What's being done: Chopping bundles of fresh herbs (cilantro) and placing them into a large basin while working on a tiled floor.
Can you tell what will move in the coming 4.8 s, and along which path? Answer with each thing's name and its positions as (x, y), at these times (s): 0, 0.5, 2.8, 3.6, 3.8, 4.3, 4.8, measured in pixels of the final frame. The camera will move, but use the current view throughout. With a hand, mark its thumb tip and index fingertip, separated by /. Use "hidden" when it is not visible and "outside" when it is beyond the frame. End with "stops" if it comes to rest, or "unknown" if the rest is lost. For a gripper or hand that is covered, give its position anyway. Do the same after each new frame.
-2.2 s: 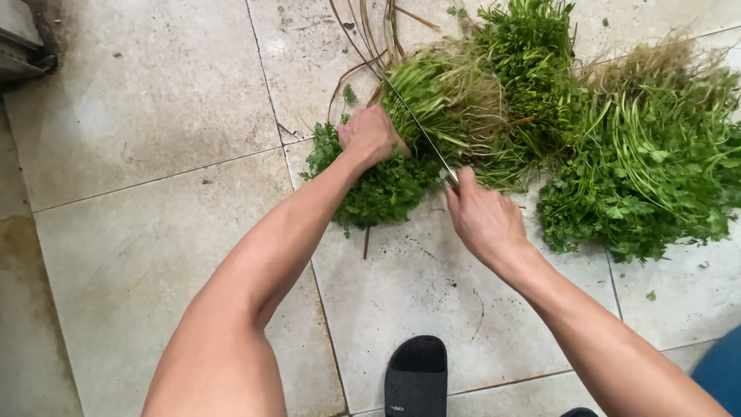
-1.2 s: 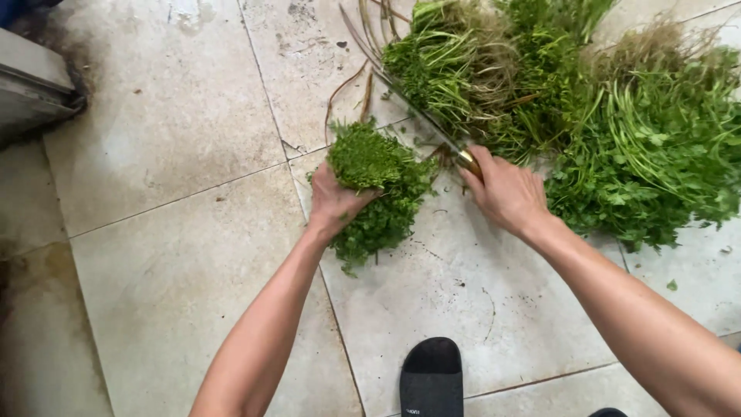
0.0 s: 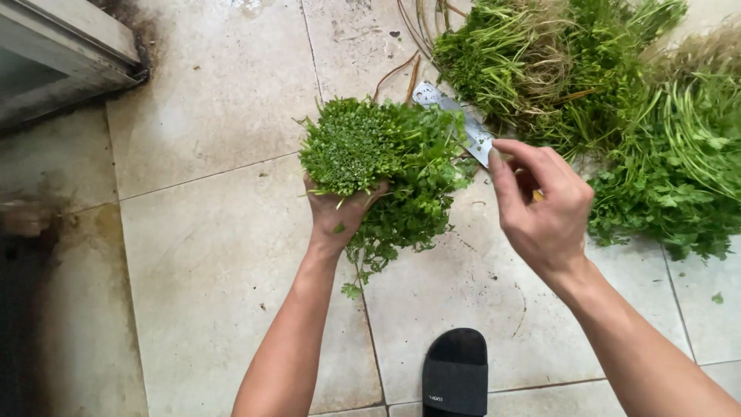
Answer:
leafy cilantro bunch: (382, 174) (381, 186) outside outside outside outside outside
left hand: (375, 197)/(356, 160) (381, 196)/(367, 177) outside outside outside outside outside
right hand: (488, 164)/(489, 152) (487, 147)/(483, 143) unknown

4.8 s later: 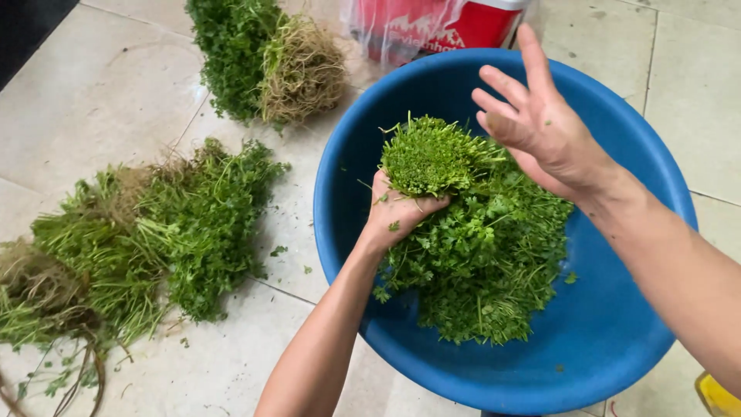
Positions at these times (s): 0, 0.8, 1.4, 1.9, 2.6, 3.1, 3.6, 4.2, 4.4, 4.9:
knife with wooden handle: hidden hidden hidden hidden hidden hidden outside (635, 124) (568, 176) (543, 188)
leafy cilantro bunch: (446, 191) (476, 194) (510, 194) (469, 211) (456, 215) (458, 160) (440, 149) (487, 181) stops
left hand: (450, 196)/(444, 165) (477, 201)/(475, 165) (541, 225)/(479, 114) (485, 249)/(481, 202) (462, 245)/(462, 213) (442, 157)/(444, 147) (444, 164)/(446, 136) (474, 193)/(461, 179) (478, 196)/(469, 170) (479, 198)/(468, 177)
right hand: (491, 132)/(530, 29) (449, 206)/(524, 102) (516, 163)/(555, 106) (489, 177)/(519, 146) (458, 194)/(535, 151) (627, 70)/(584, 83) outside (597, 196)/(596, 183) (552, 229)/(559, 211) (531, 241)/(537, 223)

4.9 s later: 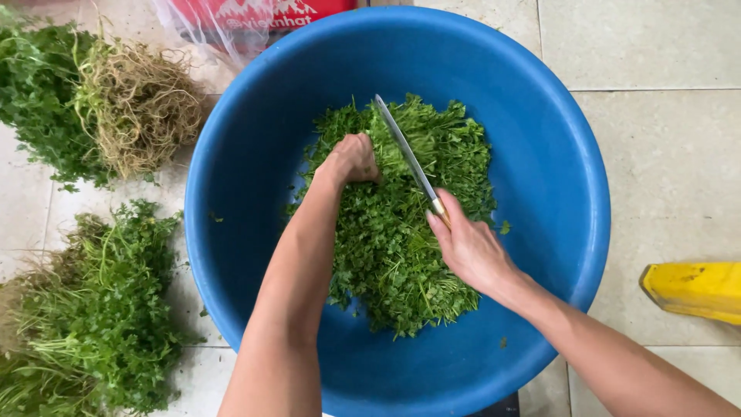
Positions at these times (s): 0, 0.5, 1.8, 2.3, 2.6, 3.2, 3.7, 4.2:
knife with wooden handle: (417, 171) (412, 172) (424, 175) (481, 53) (502, 58) stops
leafy cilantro bunch: (384, 160) (383, 165) (368, 160) (320, 198) (351, 194) (398, 206) (399, 202) (373, 231)
left hand: (381, 178)/(363, 159) (376, 173)/(363, 167) (373, 172)/(340, 156) (336, 209)/(325, 175) (368, 216)/(358, 174) (421, 235)/(399, 174) (431, 235)/(405, 161) (393, 258)/(386, 231)
right hand: (435, 221)/(438, 196) (426, 216)/(426, 200) (437, 213)/(440, 210) (511, 102)/(522, 66) (470, 134)/(498, 35) (385, 184)/(400, 88) (372, 178)/(408, 78) (350, 219)/(371, 128)

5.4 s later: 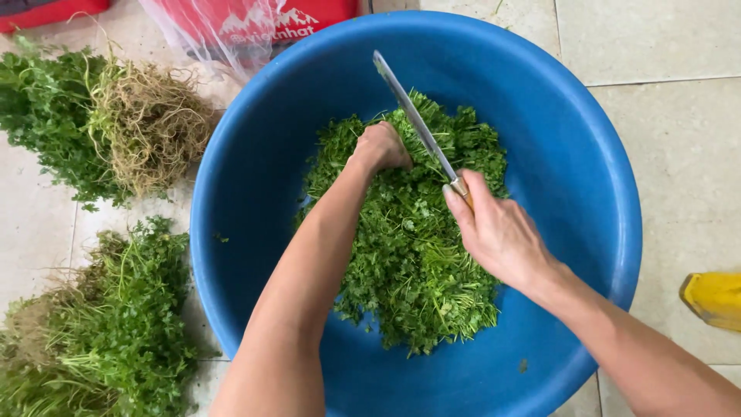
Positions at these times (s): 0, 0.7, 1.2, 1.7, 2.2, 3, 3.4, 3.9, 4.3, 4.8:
knife with wooden handle: (431, 141) (426, 150) (435, 174) (460, 123) (500, 44) (518, 57) (518, 57) (518, 57) (518, 57) (425, 97)
leafy cilantro bunch: (399, 148) (403, 147) (402, 144) (351, 152) (356, 185) (404, 172) (418, 194) (394, 201) (338, 153) (346, 150)
left hand: (411, 165)/(391, 152) (414, 169)/(392, 153) (414, 166)/(392, 157) (361, 167)/(335, 164) (375, 205)/(337, 189) (450, 218)/(447, 180) (465, 240)/(429, 151) (430, 239)/(423, 216) (362, 173)/(360, 177) (360, 184)/(347, 174)
right hand: (454, 194)/(461, 183) (440, 200)/(449, 200) (454, 219)/(461, 220) (483, 172)/(497, 167) (519, 92)/(530, 53) (389, 203)/(404, 115) (395, 182)/(419, 84) (384, 194)/(401, 118) (398, 133)/(408, 89) (439, 146)/(443, 122)

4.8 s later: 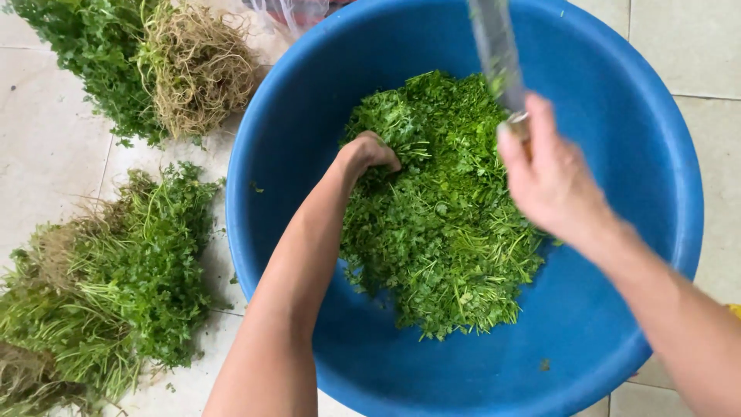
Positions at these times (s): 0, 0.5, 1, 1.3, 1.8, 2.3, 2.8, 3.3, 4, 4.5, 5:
knife with wooden handle: (505, 75) (407, 152) (408, 160) (408, 167) (423, 186) (501, 173) (597, 21) (561, 61) (561, 61) (561, 61) hidden
left hand: (397, 167)/(384, 156) (398, 169)/(389, 160) (399, 171)/(388, 162) (397, 172)/(386, 166) (379, 167)/(361, 161) (394, 195)/(332, 207) (433, 194)/(422, 152) (426, 163)/(422, 152) (340, 246)/(340, 236) (284, 226)/(309, 195) (6, 275)/(6, 256)
right hand: (503, 133)/(511, 108) (432, 201)/(433, 179) (433, 212)/(435, 200) (431, 216)/(432, 202) (442, 223)/(440, 200) (526, 218)/(528, 180) (619, 65)/(639, 42) (577, 56)/(580, 33) (409, 193)/(380, 170) (420, 166)/(427, 157) (385, 158)/(370, 144)

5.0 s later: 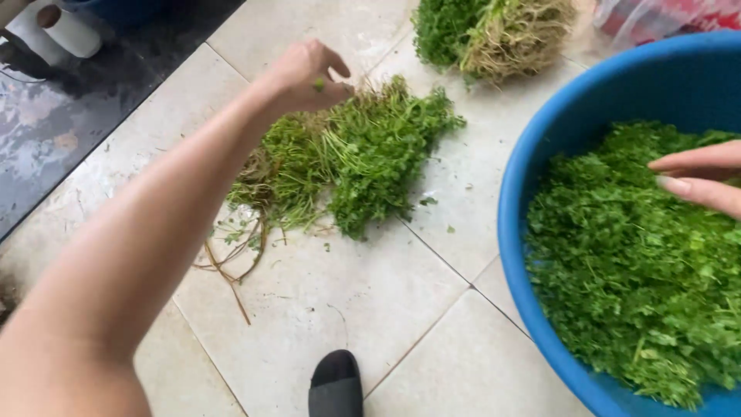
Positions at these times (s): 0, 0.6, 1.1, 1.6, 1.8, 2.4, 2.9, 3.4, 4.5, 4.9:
loose cilantro bunch with roots: (384, 153) (384, 153) (384, 153) (384, 153) (384, 153) (384, 153) (395, 140) (391, 139) (371, 112) (372, 110)
left hand: (344, 87)/(343, 74) (354, 158)/(335, 162) (350, 162)/(334, 175) (375, 117)/(374, 114) (407, 94)/(418, 101) (408, 94)/(410, 95) (383, 79)/(385, 83) (336, 132)/(332, 132) (420, 152)/(384, 150) (392, 159)/(380, 150)
right hand: (672, 184)/(656, 165) (401, 73)/(402, 52) (452, 60)/(460, 71) (422, 65)/(426, 64) (436, 66)/(439, 63) (432, 60)/(430, 54) (410, 89)/(419, 83) (393, 96)/(411, 80) (355, 127)/(396, 73) (371, 147)/(383, 73)

